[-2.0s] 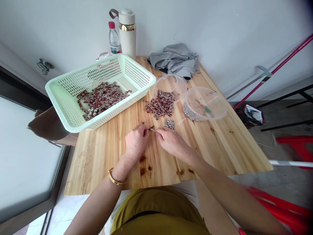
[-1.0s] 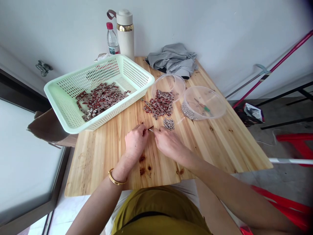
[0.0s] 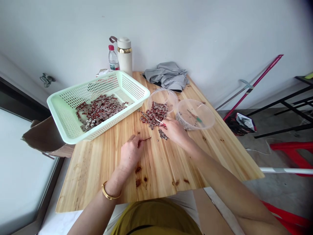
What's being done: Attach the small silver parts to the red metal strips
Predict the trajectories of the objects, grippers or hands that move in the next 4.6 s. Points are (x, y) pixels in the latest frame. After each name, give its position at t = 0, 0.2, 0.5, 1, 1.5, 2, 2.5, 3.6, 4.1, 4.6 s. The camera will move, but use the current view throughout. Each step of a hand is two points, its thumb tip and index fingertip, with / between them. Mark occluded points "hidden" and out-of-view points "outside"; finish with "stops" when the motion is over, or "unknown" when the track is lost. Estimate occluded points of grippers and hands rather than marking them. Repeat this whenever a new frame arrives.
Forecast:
small red-handled screwdriver: (162, 124) (160, 127) (150, 135) (144, 139) (148, 144) (147, 143) (147, 143) (175, 138) (162, 134) (155, 138)
red metal strip: hidden hidden hidden hidden hidden hidden hidden (146, 123) (150, 142) (151, 141)
left hand: (140, 141)/(142, 143) (140, 141)/(141, 143) (139, 140)/(142, 141) (138, 141)/(140, 141) (139, 141)/(139, 143) (139, 141)/(139, 144) (139, 142)/(140, 144) (143, 123)/(143, 123) (146, 143)/(149, 143) (149, 142)/(151, 142)
right hand: (161, 126)/(161, 127) (161, 128)/(160, 130) (149, 135)/(148, 136) (146, 140)/(145, 143) (151, 147)/(146, 144) (151, 146)/(146, 143) (152, 146)/(146, 145) (172, 136)/(169, 135) (163, 133)/(161, 134) (156, 139)/(155, 141)

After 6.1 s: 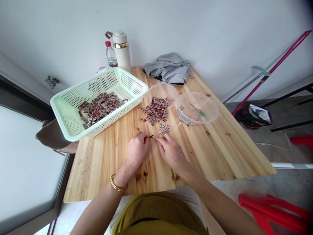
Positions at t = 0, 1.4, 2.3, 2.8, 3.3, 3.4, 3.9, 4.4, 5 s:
small red-handled screwdriver: (156, 138) (161, 129) (152, 142) (155, 139) (155, 140) (162, 135) (168, 129) (166, 128) (155, 135)
right hand: (159, 142)/(154, 139) (157, 129)/(155, 130) (155, 143)/(148, 138) (157, 141)/(155, 143) (158, 141)/(154, 142) (161, 134)/(159, 134) (166, 129)/(166, 130) (167, 129)/(166, 131) (152, 135)/(151, 138)

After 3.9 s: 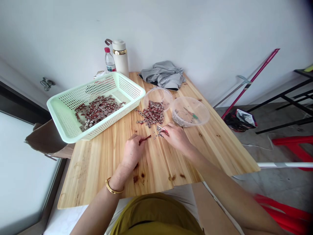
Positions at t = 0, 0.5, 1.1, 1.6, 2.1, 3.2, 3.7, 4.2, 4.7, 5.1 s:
small red-handled screwdriver: (164, 131) (162, 131) (152, 137) (148, 139) (144, 141) (148, 142) (148, 142) (166, 134) (173, 137) (160, 129)
red metal strip: (146, 138) (146, 138) (145, 138) (143, 139) (144, 137) (145, 137) (146, 137) (120, 110) hidden hidden
left hand: (144, 140)/(146, 140) (143, 140)/(146, 139) (142, 140)/(146, 138) (141, 141)/(146, 138) (139, 141)/(144, 140) (141, 140)/(144, 140) (140, 140)/(144, 140) (114, 117)/(116, 114) (152, 124)/(147, 121) (142, 131)/(143, 132)
right hand: (162, 132)/(162, 133) (163, 131)/(162, 133) (149, 137)/(148, 140) (148, 138)/(146, 142) (147, 141)/(142, 142) (151, 145)/(147, 147) (152, 144)/(148, 145) (165, 135)/(161, 134) (170, 136)/(166, 135) (159, 128)/(157, 130)

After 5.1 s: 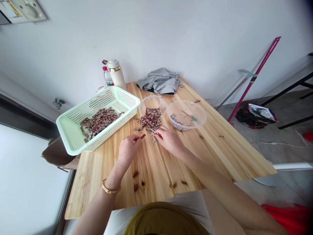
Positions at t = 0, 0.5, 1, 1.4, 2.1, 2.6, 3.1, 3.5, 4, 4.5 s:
small red-handled screwdriver: (157, 134) (156, 135) (154, 144) (155, 146) (154, 149) (151, 150) (150, 150) (150, 150) (162, 140) (155, 135)
red metal strip: (141, 137) (143, 145) (143, 146) (142, 150) stops
left hand: (140, 138)/(142, 139) (142, 147)/(143, 147) (144, 144)/(141, 142) (147, 152)/(146, 150) (143, 152)/(145, 152) (142, 151)/(142, 154) (142, 151)/(142, 153) (141, 151)/(142, 153) (142, 151)/(140, 154) (139, 151)/(141, 152)
right hand: (157, 134)/(156, 136) (154, 136)/(153, 137) (148, 146)/(149, 148) (151, 148)/(150, 149) (152, 150)/(148, 150) (153, 153)/(149, 153) (152, 153)/(148, 151) (153, 154)/(149, 154) (158, 142)/(157, 140) (154, 136)/(153, 137)

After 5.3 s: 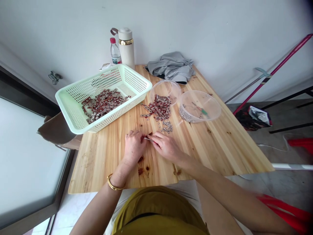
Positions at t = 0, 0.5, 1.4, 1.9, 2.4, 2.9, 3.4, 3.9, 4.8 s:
small red-handled screwdriver: (150, 140) (152, 136) (156, 135) (155, 135) (173, 130) (172, 132) (164, 130) (155, 128) (159, 130)
red metal strip: hidden hidden hidden hidden hidden (141, 116) (142, 120) (144, 127) (132, 122)
left hand: (144, 137)/(145, 138) (144, 137)/(145, 138) (143, 137)/(145, 138) (144, 138)/(145, 139) (141, 113)/(147, 108) (140, 118)/(141, 118) (145, 121)/(145, 122) (146, 125)/(144, 129) (146, 140)/(146, 142)
right hand: (152, 141)/(146, 138) (156, 139)/(151, 139) (159, 138)/(154, 136) (157, 138)/(152, 137) (172, 131)/(167, 128) (171, 133)/(167, 131) (163, 130)/(159, 128) (152, 130)/(150, 127) (163, 133)/(161, 135)

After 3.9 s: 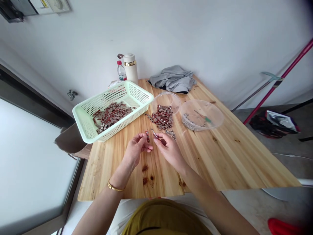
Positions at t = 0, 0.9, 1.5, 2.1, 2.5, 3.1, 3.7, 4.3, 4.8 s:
small red-handled screwdriver: (157, 136) (162, 138) (161, 143) (155, 149) (164, 147) (159, 148) (166, 144) (173, 133) (170, 136)
red metal strip: (147, 136) (136, 131) stops
left hand: (149, 134)/(147, 138) (150, 148)/(150, 151) (151, 147)/(151, 149) (150, 146)/(150, 148) (150, 146)/(149, 149) (150, 147)/(149, 150) (149, 150)/(148, 152) (148, 148)/(149, 150) (149, 147)/(148, 149)
right hand: (155, 139)/(153, 136) (167, 141)/(164, 144) (159, 142)/(161, 147) (158, 149)/(157, 151) (165, 148)/(160, 146) (163, 151)/(159, 152) (167, 144)/(162, 143) (170, 134)/(169, 135) (166, 136)/(166, 138)

